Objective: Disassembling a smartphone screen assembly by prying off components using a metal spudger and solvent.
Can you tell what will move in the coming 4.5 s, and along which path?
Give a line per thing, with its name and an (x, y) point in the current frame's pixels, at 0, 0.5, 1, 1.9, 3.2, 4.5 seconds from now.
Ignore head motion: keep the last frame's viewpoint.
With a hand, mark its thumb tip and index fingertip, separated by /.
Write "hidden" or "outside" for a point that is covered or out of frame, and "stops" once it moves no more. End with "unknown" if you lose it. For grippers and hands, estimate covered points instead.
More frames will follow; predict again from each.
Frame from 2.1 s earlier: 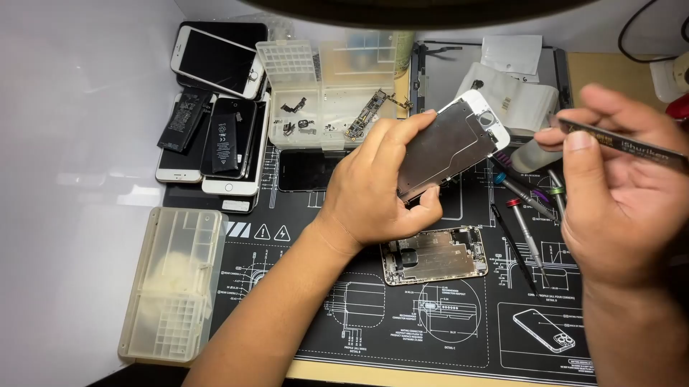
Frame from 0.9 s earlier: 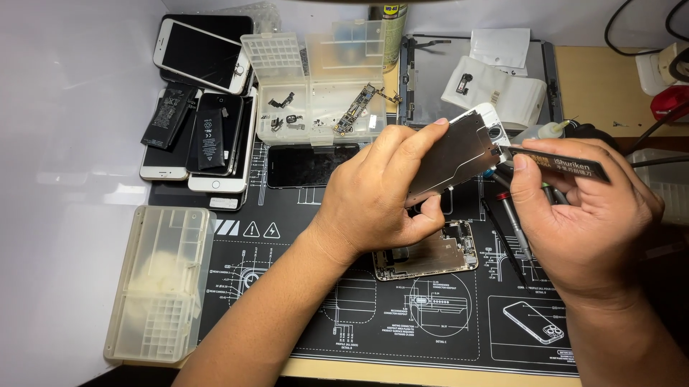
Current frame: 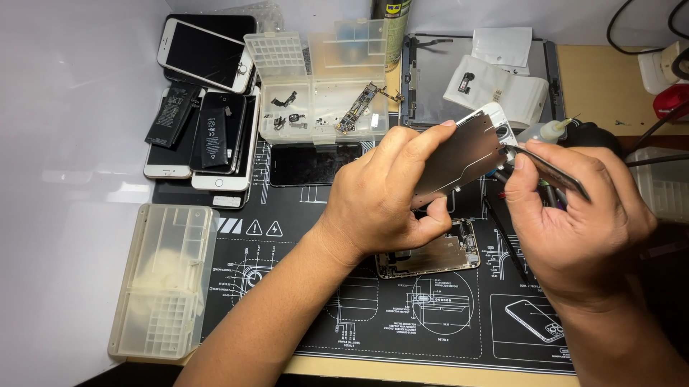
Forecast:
white phone screen assembly: (459, 155) (451, 158) (453, 156) (454, 157) (448, 161) (434, 197)
flat black metal spudger: (549, 171) (563, 144) (565, 152) (561, 152) (569, 142) (568, 157)
left hand: (433, 197)/(446, 125) (431, 199)/(444, 130) (430, 197)/(442, 125) (432, 201)/(443, 128) (444, 206)/(440, 125) (459, 190)/(452, 165)

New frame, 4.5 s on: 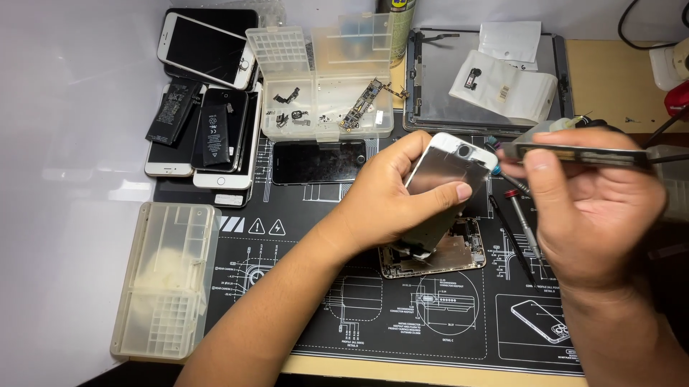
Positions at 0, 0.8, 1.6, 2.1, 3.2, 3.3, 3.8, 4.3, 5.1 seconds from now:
white phone screen assembly: (439, 197) (431, 221) (430, 223) (429, 224) (432, 217) stops
flat black metal spudger: (578, 156) (562, 194) (516, 190) (503, 195) (504, 201) (502, 201) (514, 178) (514, 171) (539, 180)
left hand: (465, 189)/(458, 164) (460, 201)/(486, 166) (456, 205)/(484, 171) (456, 207)/(482, 173) (452, 201)/(479, 167) (450, 202)/(478, 168) (445, 206)/(479, 172) (442, 214)/(474, 179) (447, 202)/(478, 164)
right hand: (531, 147)/(541, 138) (512, 185)/(532, 177) (490, 182)/(498, 175) (479, 182)/(491, 181) (480, 188)/(489, 181) (477, 187)/(487, 182) (488, 170)/(495, 167) (493, 177)/(492, 170) (502, 180)/(511, 170)

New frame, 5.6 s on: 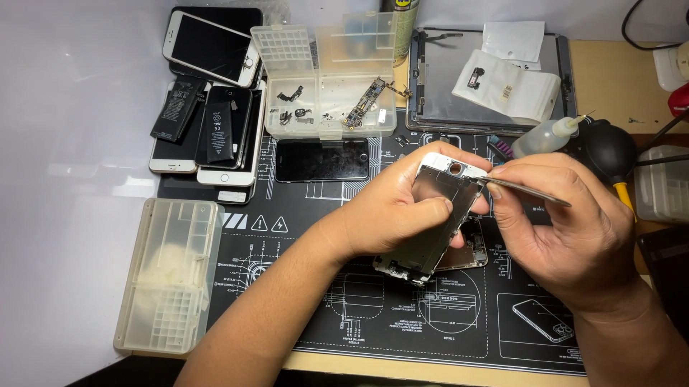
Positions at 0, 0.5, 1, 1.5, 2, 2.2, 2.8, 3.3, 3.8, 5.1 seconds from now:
white phone screen assembly: (431, 218) (432, 218) (433, 222) (430, 226) (426, 229) (421, 232) (417, 231) (416, 237) stops
flat black metal spudger: (524, 189) (518, 185) (522, 171) (522, 160) (516, 163) (512, 166) (513, 173) (512, 171) (515, 170) (502, 179)
left hand: (449, 207)/(483, 168) (451, 207)/(481, 169) (458, 210)/(481, 174) (449, 219)/(481, 185) (447, 223)/(477, 192) (448, 224)/(474, 197) (440, 222)/(470, 194) (448, 227)/(470, 204) (444, 225)/(467, 202) (444, 232)/(471, 209)
right hand: (494, 182)/(505, 175) (490, 181)/(501, 172) (498, 178)/(501, 176) (498, 186)/(495, 168) (496, 194)/(488, 176) (493, 197)/(484, 178) (491, 200)/(486, 177) (494, 197)/(487, 185) (492, 202)/(487, 181) (484, 208)/(477, 189)

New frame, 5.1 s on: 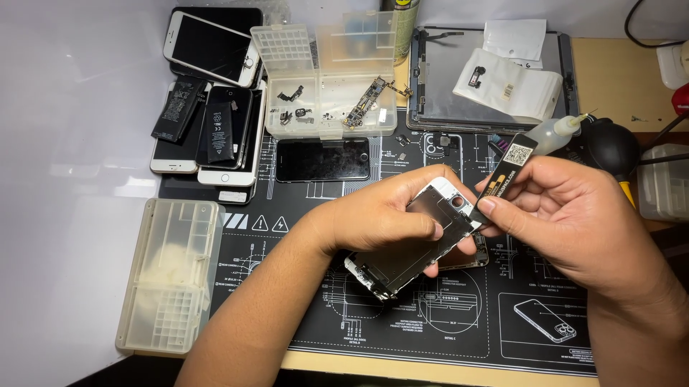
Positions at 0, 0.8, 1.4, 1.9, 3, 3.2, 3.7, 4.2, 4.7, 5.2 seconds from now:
white phone screen assembly: (413, 239) (413, 242) (414, 239) (407, 219) (408, 198) (407, 195) (410, 200) (352, 166) (339, 158) (410, 206)
flat black metal spudger: (503, 177) (499, 180) (496, 173) (471, 139) (442, 101) (437, 97) (419, 92) (399, 86) stops
translucent solvent squeeze bottle: (549, 137) (549, 137) (549, 137) (549, 137) (577, 141) (551, 149) (560, 146) (592, 133) (588, 129) (575, 151)
left hand: (444, 231)/(471, 207) (443, 237)/(469, 213) (438, 232)/(471, 206) (429, 207)/(449, 174) (427, 177)/(436, 142) (423, 174)/(433, 138) (428, 181)/(448, 147) (349, 141)/(370, 92) (332, 136)/(353, 83) (425, 189)/(448, 160)
right hand: (485, 207)/(478, 188) (483, 212)/(472, 195) (484, 205)/(466, 176) (620, 117)/(606, 120) (552, 150)/(578, 95) (541, 159)/(556, 129) (540, 159)/(565, 119) (569, 145)/(613, 101) (572, 141)/(617, 100) (538, 153)/(544, 124)

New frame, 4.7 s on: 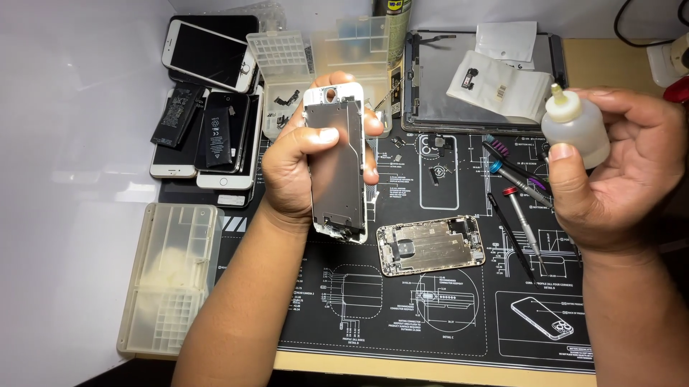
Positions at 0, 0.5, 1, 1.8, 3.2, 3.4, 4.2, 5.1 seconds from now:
white phone screen assembly: (336, 161) (407, 208) (387, 228) (384, 232) (382, 234) (380, 234) (333, 200) (318, 160)
translucent solvent squeeze bottle: (575, 129) (565, 150) (475, 122) (425, 98) (410, 129) (421, 108) (413, 172) (464, 180)
narrow phone logic board: (380, 104) (380, 104) (380, 104) (373, 113) (345, 121) (358, 114) stops
left hand: (329, 140)/(348, 88) (421, 190)/(443, 161) (405, 213)/(433, 196) (405, 221)/(428, 199) (404, 227)/(425, 205) (402, 226)/(424, 205) (359, 171)/(386, 156) (316, 120)/(333, 98)
right hand: (563, 141)/(605, 100) (531, 153)/(536, 124) (452, 132)/(427, 98) (406, 123)/(390, 105) (383, 136)/(375, 125) (391, 118)/(386, 103) (413, 171)/(405, 153) (465, 192)/(455, 163)

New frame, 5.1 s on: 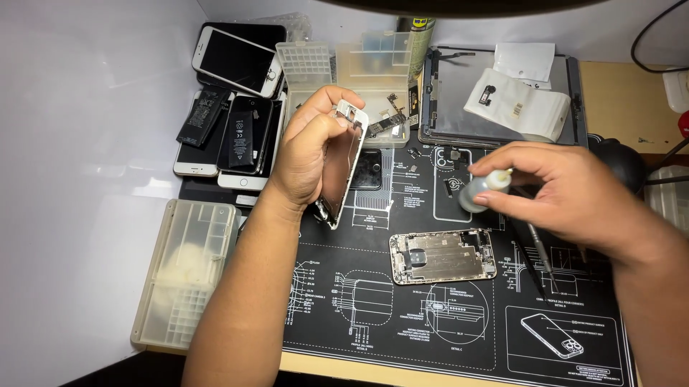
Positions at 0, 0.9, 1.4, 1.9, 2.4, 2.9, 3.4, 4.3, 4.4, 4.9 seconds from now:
white phone screen assembly: (340, 164) (346, 168) (351, 169) (354, 173) (354, 173) (354, 173) (354, 175) (367, 182) (372, 184) (410, 222)
flat black metal spudger: (413, 103) (413, 103) (413, 103) (413, 103) (412, 101) (413, 105) (411, 101) (583, 51) (642, 6) (553, 166)
translucent solvent squeeze bottle: (482, 191) (504, 196) (499, 200) stops
left hand: (341, 126)/(359, 106) (349, 130)/(365, 113) (355, 131)/(372, 115) (363, 135)/(377, 122) (364, 139)/(382, 121) (363, 141)/(382, 123) (365, 141)/(384, 123) (378, 148)/(391, 137) (383, 153)/(394, 138) (429, 197)/(441, 169)
right hand: (483, 203)/(473, 175) (506, 202)/(499, 184) (550, 126)/(521, 124) (470, 103)/(419, 86) (442, 106)/(418, 111) (451, 112)/(418, 131) (446, 127)/(421, 138) (547, 12)/(534, 25) (614, 16)/(619, 4) (579, 103)/(544, 107)

